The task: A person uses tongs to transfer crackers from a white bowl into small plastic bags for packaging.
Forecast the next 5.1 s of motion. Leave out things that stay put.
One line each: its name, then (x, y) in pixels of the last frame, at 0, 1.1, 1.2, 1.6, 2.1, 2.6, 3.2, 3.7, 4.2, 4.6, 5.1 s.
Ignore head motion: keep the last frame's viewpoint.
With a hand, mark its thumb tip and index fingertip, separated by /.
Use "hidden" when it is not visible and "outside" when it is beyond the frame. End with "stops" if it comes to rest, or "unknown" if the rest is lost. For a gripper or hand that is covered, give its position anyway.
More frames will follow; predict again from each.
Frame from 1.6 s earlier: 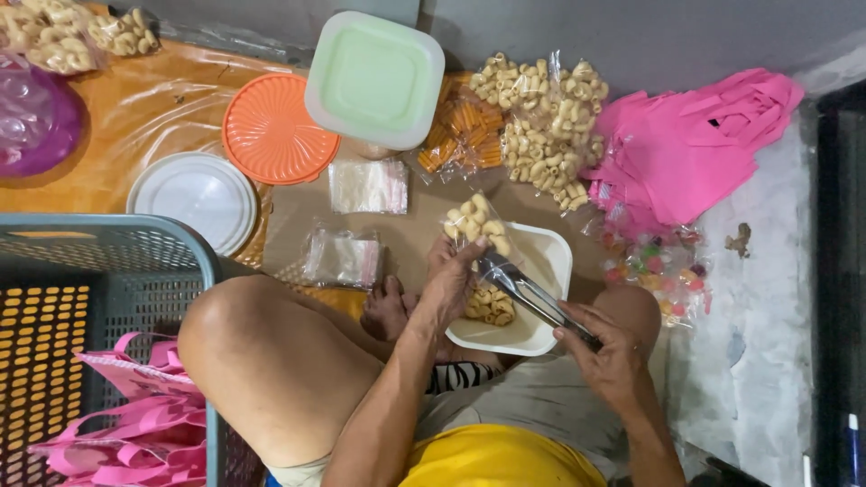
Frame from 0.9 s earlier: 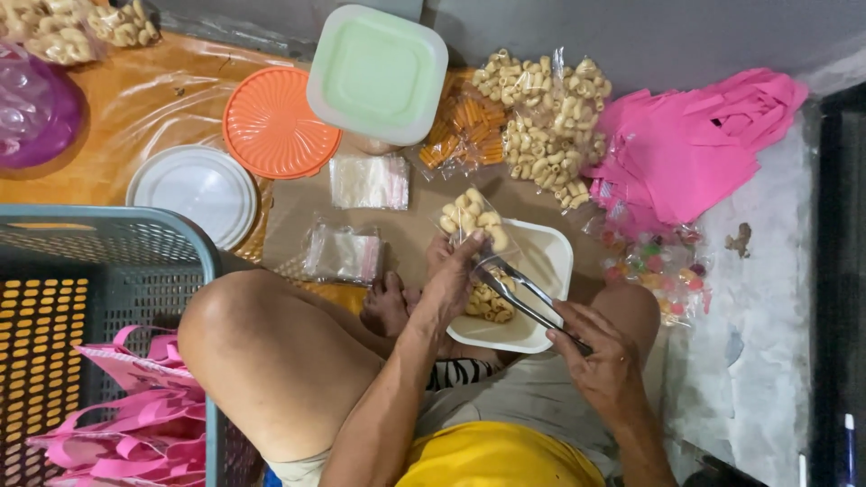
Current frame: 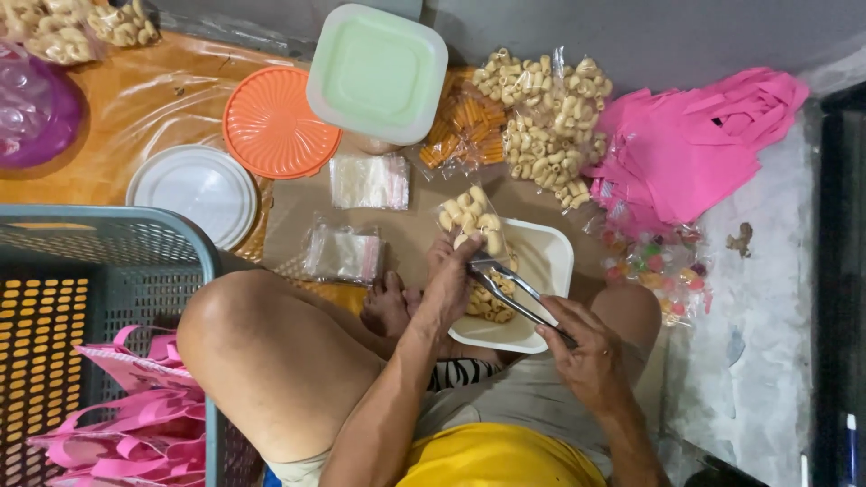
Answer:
metal tongs: (521, 300) (525, 294) (525, 295) (534, 291) (552, 288) (511, 268) (531, 275) (526, 280) (511, 275) (532, 284) (547, 279)
small clear bag full of crackers: (470, 225) (467, 220) (467, 221) (458, 218) (440, 217) stops
left hand: (482, 236)/(475, 222) (476, 226)/(482, 220) (481, 230)/(484, 224) (467, 227)/(467, 223) (454, 230)/(431, 210) (428, 212)/(424, 213) (422, 208)/(424, 207) (426, 215)/(427, 212) (439, 219)/(433, 213) (434, 217)/(436, 218) (437, 217)/(432, 212)
right hand: (541, 328)/(542, 299) (549, 326)/(551, 296) (545, 322)/(550, 295) (550, 330)/(560, 298) (563, 328)/(579, 291) (517, 292)/(516, 270) (551, 302)/(552, 282) (557, 315)/(558, 296) (535, 301)/(533, 277) (563, 308)/(557, 290) (568, 306)/(567, 281)

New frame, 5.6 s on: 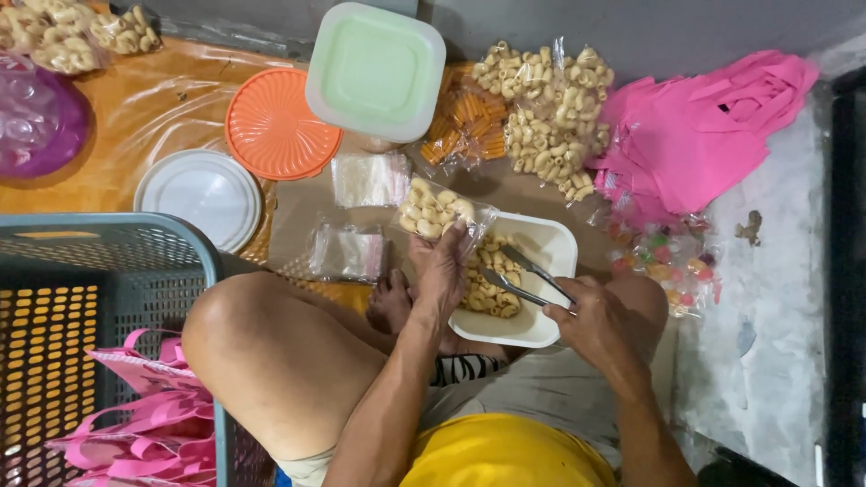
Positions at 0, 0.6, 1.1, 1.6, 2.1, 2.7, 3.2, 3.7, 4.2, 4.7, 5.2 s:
metal tongs: (532, 281) (511, 257) (501, 274) (495, 273) (490, 272) (532, 274) (520, 262) (522, 264) (519, 274) (536, 291) (559, 314)
small clear bag full of crackers: (440, 214) (434, 213) (432, 211) (432, 211) (431, 211) (431, 213) (441, 214) (435, 218) (428, 217) (468, 223) (527, 307)
left hand: (465, 219)/(433, 203) (462, 217)/(425, 204) (465, 213)/(428, 205) (459, 214)/(426, 202) (456, 211)/(426, 202) (445, 214)/(431, 216) (461, 214)/(441, 211) (449, 216)/(436, 218) (440, 209)/(425, 207) (493, 232)/(468, 218) (548, 279)/(546, 280)
right hand: (547, 308)/(554, 280) (519, 281)/(524, 263) (507, 306)/(504, 285) (507, 294)/(499, 282) (500, 283)/(495, 276) (560, 305)/(557, 277) (541, 287)/(537, 262) (537, 290)/(537, 260) (536, 294)/(541, 275) (509, 249)/(504, 250) (545, 276)/(540, 273)

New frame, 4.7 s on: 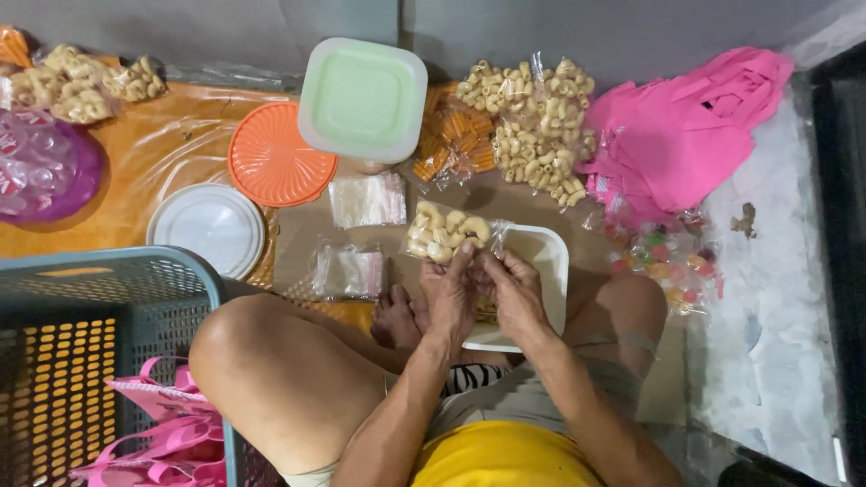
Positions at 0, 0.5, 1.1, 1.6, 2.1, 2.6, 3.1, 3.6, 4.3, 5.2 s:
metal tongs: (526, 290) (557, 305) stops
small clear bag full of crackers: (451, 234) (490, 307) (479, 306) (482, 311) (482, 314) (482, 313) (481, 307) (478, 316) (479, 300) (476, 306)
left hand: (473, 241)/(451, 229) (524, 281)/(524, 283) (511, 267)/(506, 278) (520, 268)/(517, 279) (522, 274)/(522, 279) (513, 280)/(507, 271) (513, 284)/(497, 264) (509, 293)/(499, 268) (506, 285)/(496, 267) (495, 268)/(492, 287)
right hand: (492, 256)/(488, 258) (527, 279)/(522, 277) (545, 276)/(541, 276) (545, 275)/(543, 270) (533, 276)/(552, 270) (527, 278)/(544, 273) (521, 283)/(537, 278) (525, 287)/(541, 287) (517, 299)/(536, 284) (530, 291)/(547, 296)

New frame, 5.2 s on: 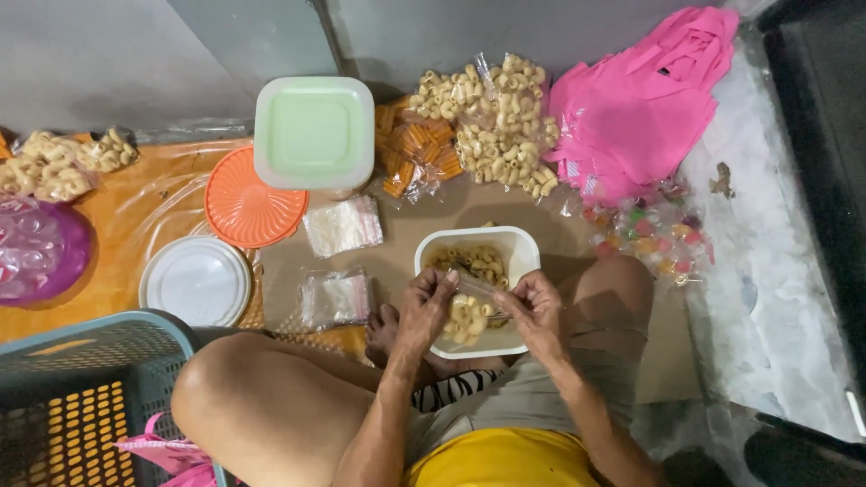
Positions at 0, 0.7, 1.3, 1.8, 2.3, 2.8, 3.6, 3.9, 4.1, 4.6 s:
metal tongs: hidden hidden (487, 293) (448, 278) (453, 290) (477, 295) (471, 292) (493, 303) (483, 305) (479, 305)
small clear bag full of crackers: (470, 310) (470, 306) (483, 184) (479, 131) stops
small clear plastic bag: hidden hidden hidden hidden hidden (334, 214) (395, 251) (417, 265) (415, 276) (423, 274)
left hand: (455, 276)/(457, 295) (482, 287)/(465, 282) (432, 260)/(383, 245) (147, 322)/(129, 280) (359, 218)/(345, 225) (330, 205)/(332, 209) (387, 242)/(379, 248) (414, 259)/(407, 262) (421, 266)/(413, 270) (351, 260)/(436, 252)
right hand: (496, 292)/(515, 294) (474, 295)/(477, 292) (489, 196)/(498, 185) (456, 293)/(463, 273) (484, 308)/(477, 293) (501, 318)/(501, 280) (504, 340)/(497, 295) (525, 352)/(516, 306) (518, 349)/(506, 311) (514, 350)/(493, 327)

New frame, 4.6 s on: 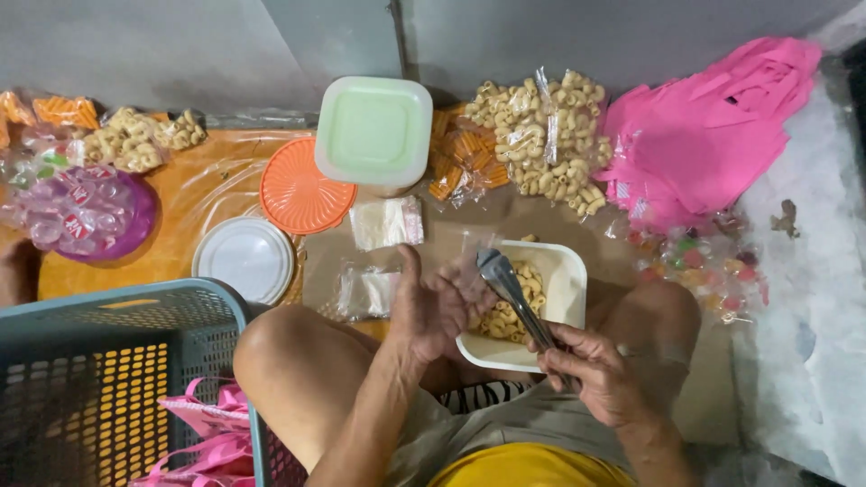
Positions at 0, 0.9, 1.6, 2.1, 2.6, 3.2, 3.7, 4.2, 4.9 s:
metal tongs: (518, 304) (521, 317) (513, 297) (498, 301) (520, 290) (502, 299) (499, 302) (486, 281) (524, 289)
small clear plastic bag: (467, 268) (450, 262) (473, 265) (439, 259) (409, 258) (412, 261) (427, 257) (426, 250) (413, 247)
left hand: (401, 246)/(481, 248) (464, 256)/(451, 267) (518, 296)/(492, 282) (455, 247)/(451, 253) (429, 245)/(420, 250) (425, 246)/(417, 257) (454, 245)/(440, 247) (445, 243)/(435, 241) (421, 236)/(425, 242)
right hand: (547, 355)/(527, 330) (542, 368)/(544, 336) (523, 334)/(521, 309) (513, 330)/(502, 300) (550, 327)/(548, 301) (517, 322)/(515, 307) (529, 330)/(522, 310) (511, 316)/(512, 282) (552, 320)/(552, 287)

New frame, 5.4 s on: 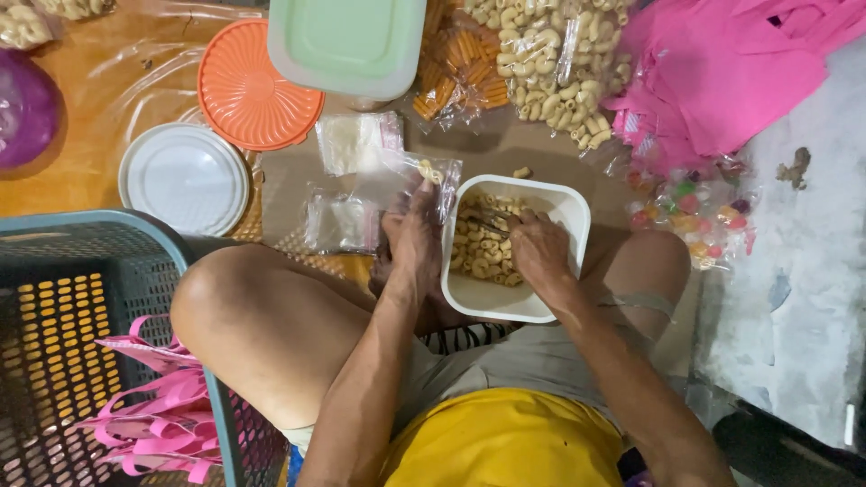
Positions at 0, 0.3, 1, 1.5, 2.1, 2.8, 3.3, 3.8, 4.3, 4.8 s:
metal tongs: (497, 223) (538, 240) (491, 233) (492, 233) (472, 229) (533, 250) (501, 224) (528, 247) (474, 243) (479, 247)
small clear plastic bag: (414, 180) (408, 182) (417, 178) (431, 192) (432, 198) (421, 200) (423, 200) (419, 201) (426, 202) (419, 194)
left hand: (434, 180)/(423, 172) (427, 184)/(419, 176) (429, 187)/(425, 181) (384, 192)/(407, 201) (405, 183)/(401, 175) (383, 172)/(406, 177) (377, 171)/(404, 173) (381, 183)/(405, 176) (392, 179)/(413, 189) (400, 172)/(424, 177)
right hand: (517, 235)/(510, 224) (563, 278)/(558, 245) (511, 274)/(515, 229) (508, 270)/(511, 234) (492, 261)/(492, 228) (556, 288)/(559, 246) (507, 235)/(501, 219) (572, 293)/(564, 253) (506, 285)/(501, 244) (500, 282)/(500, 243)

